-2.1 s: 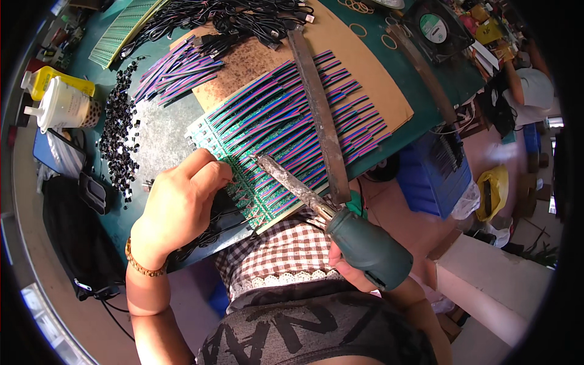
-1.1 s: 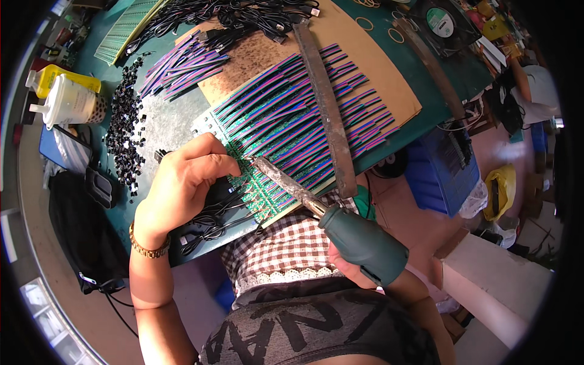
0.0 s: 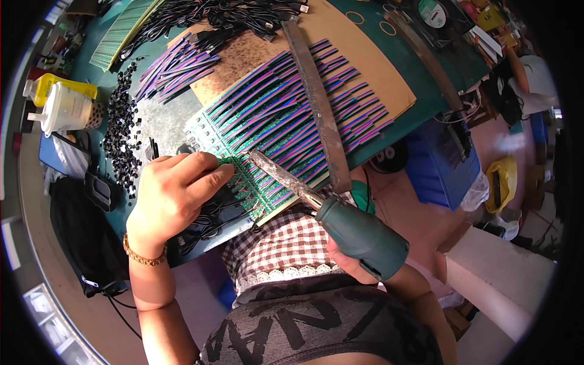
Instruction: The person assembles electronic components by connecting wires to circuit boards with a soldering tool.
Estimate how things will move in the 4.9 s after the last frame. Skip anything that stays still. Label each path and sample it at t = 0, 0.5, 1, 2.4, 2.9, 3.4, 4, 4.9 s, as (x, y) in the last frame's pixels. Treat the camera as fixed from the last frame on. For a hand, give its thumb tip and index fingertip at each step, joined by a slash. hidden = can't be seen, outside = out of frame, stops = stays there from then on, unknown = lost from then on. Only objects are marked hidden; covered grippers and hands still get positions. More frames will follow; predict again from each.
green soldering gun: (338, 219) (334, 218) (334, 216) (342, 217) (342, 218) (349, 222) (338, 221) (353, 222)
bundled black USB cable: (206, 197) (211, 192) (216, 193) (208, 177) (214, 178) (215, 185) (222, 187) (221, 182)
left hand: (211, 185)/(227, 169) (217, 181)/(226, 168) (218, 178)/(227, 170) (224, 177)/(223, 171) (232, 177)/(224, 175) (231, 181)/(224, 179) (231, 183)/(224, 178) (229, 179)/(223, 176)
right hand: (327, 261)/(326, 239) (326, 263)/(324, 240) (326, 262)/(324, 230) (330, 263)/(330, 237) (332, 261)/(328, 240) (335, 266)/(332, 247) (333, 259)/(329, 243) (340, 258)/(339, 248)

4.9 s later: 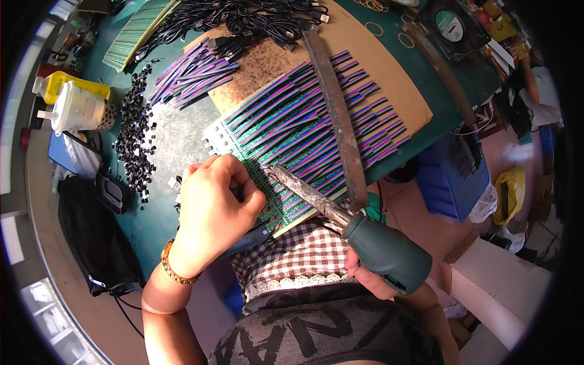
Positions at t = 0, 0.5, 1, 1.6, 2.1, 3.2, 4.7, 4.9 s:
green soldering gun: (365, 236) (367, 230) (351, 233) (358, 233) (354, 231) (370, 224) (414, 202) (412, 200)
bundled black USB cable: (236, 193) (244, 211) (247, 212) (246, 210) (242, 205) (237, 210) (194, 212) (194, 212)
left hand: (245, 190)/(239, 187) (228, 211)/(244, 186) (235, 208)/(247, 183) (239, 200)/(247, 186) (238, 198)/(247, 185) (231, 193)/(244, 184) (220, 150)/(230, 125) (211, 6)/outside
right hand: (351, 271)/(349, 261) (353, 265)/(353, 255) (341, 272)/(339, 252) (343, 273)/(341, 250) (342, 272)/(341, 250) (350, 268)/(347, 251) (390, 239)/(390, 217) (391, 239)/(390, 220)

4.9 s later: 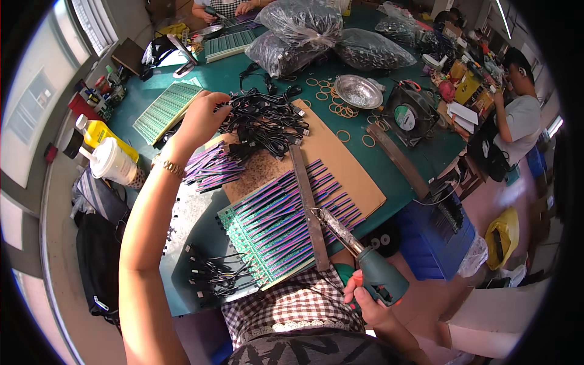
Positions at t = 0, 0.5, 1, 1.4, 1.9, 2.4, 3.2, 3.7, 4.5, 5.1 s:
green soldering gun: (370, 262) (370, 261) (363, 265) (366, 266) (352, 273) (332, 282) (333, 291) (336, 287) (338, 287) (331, 283)
bundled black USB cable: (208, 264) (208, 264) (208, 264) (208, 264) (208, 264) (220, 252) (221, 249) (223, 249) (224, 255) (222, 249)
bundled black USB cable: hidden (248, 107) (197, 95) hidden hidden hidden hidden hidden hidden hidden
left hand: (230, 114)/(227, 104) (241, 108)/(238, 104) (180, 35)/(188, 31) (209, 170)/(209, 163) (224, 235)/(229, 230) (236, 251)/(237, 247) stops
right hand: (355, 292)/(354, 278) (354, 290)/(355, 272) (349, 293)/(352, 276) (345, 290)/(344, 287) (330, 298)/(328, 292) (315, 312)/(309, 293) (320, 314)/(319, 309) (322, 318)/(317, 296) (324, 317)/(316, 296) (318, 313)/(312, 296)

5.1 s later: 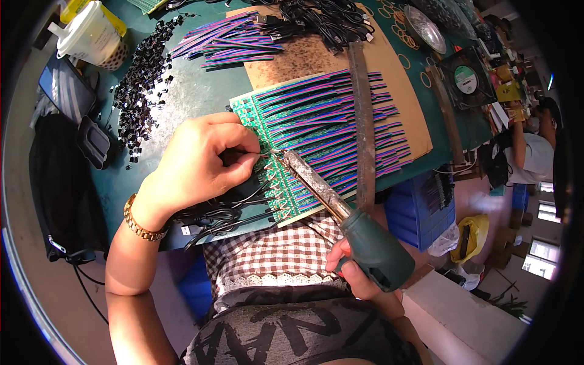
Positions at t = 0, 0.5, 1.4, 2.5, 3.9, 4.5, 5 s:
green soldering gun: (361, 231) (364, 235) (389, 228) (393, 226) (391, 220) (382, 224) (375, 233)
bundled black USB cable: (229, 159) (231, 163) (232, 166) (233, 166) (236, 175) (192, 179) (187, 176)
left hand: (246, 160)/(250, 153) (247, 165)/(249, 159) (247, 164)/(250, 159) (248, 165)/(251, 159) (256, 168)/(250, 163) (262, 166)/(253, 166) (251, 165)/(246, 167)
right hand: (337, 267)/(335, 242) (341, 271)/(339, 250) (359, 271)/(353, 239) (363, 260)/(362, 229) (357, 253)/(358, 224) (348, 254)/(352, 227) (358, 265)/(354, 237)

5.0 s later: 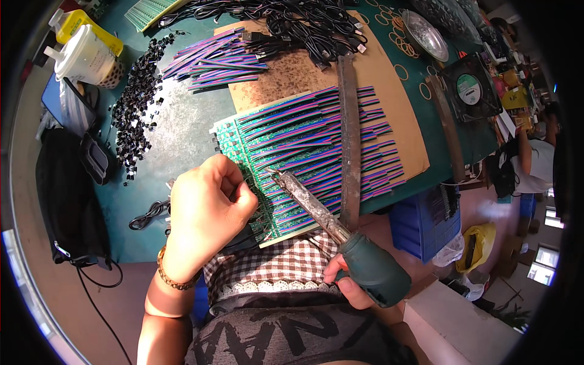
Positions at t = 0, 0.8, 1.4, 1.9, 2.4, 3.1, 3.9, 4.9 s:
green soldering gun: (360, 254) (366, 252) (386, 251) (379, 251) (365, 248) (366, 179) (383, 182) (370, 193)
bundled black USB cable: (175, 196) (171, 195) (191, 210) (191, 210) (191, 210) hidden hidden hidden
bundled black USB cable: (151, 214) (151, 214) (163, 199) (175, 186) (205, 148) (225, 227) (233, 227) (231, 226)
left hand: (237, 185)/(231, 187) (239, 187)/(233, 186) (203, 190)/(193, 179) (167, 173)/(163, 168) (221, 149)/(219, 145) (257, 225)/(257, 222) (267, 224)/(263, 220) (273, 223)/(256, 223)
right hand: (340, 284)/(338, 257) (335, 284)/(336, 254) (353, 278)/(354, 253) (345, 283)/(352, 251) (329, 284)/(331, 252) (269, 229)/(308, 184) (303, 226)/(333, 174) (287, 221)/(328, 160)

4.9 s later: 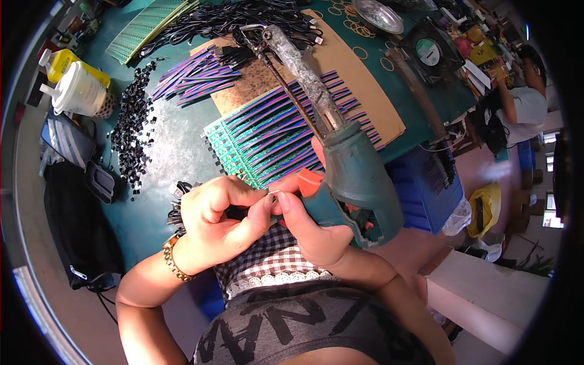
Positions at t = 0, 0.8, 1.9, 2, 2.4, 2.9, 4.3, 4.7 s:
green soldering gun: (349, 157) (334, 172) (352, 225) (350, 226) (347, 232) (352, 225) (355, 220) (368, 209)
bundled black USB cable: (233, 213) (214, 174) (225, 188) (227, 189) (229, 191) (229, 192) (233, 184) (228, 186)
left hand: (269, 202)/(254, 204) (224, 163)/(218, 164) (238, 176)/(227, 184) (239, 177)/(227, 185) (238, 178)/(227, 188) (237, 179)/(226, 189) (239, 177)/(229, 178) (237, 177)/(225, 182)
right hand: (282, 198)/(306, 137) (314, 230)/(314, 188) (336, 262)/(329, 245) (332, 261)/(326, 250) (329, 261)/(324, 247) (334, 257)/(325, 236) (329, 254)/(324, 227) (338, 244)/(331, 233)

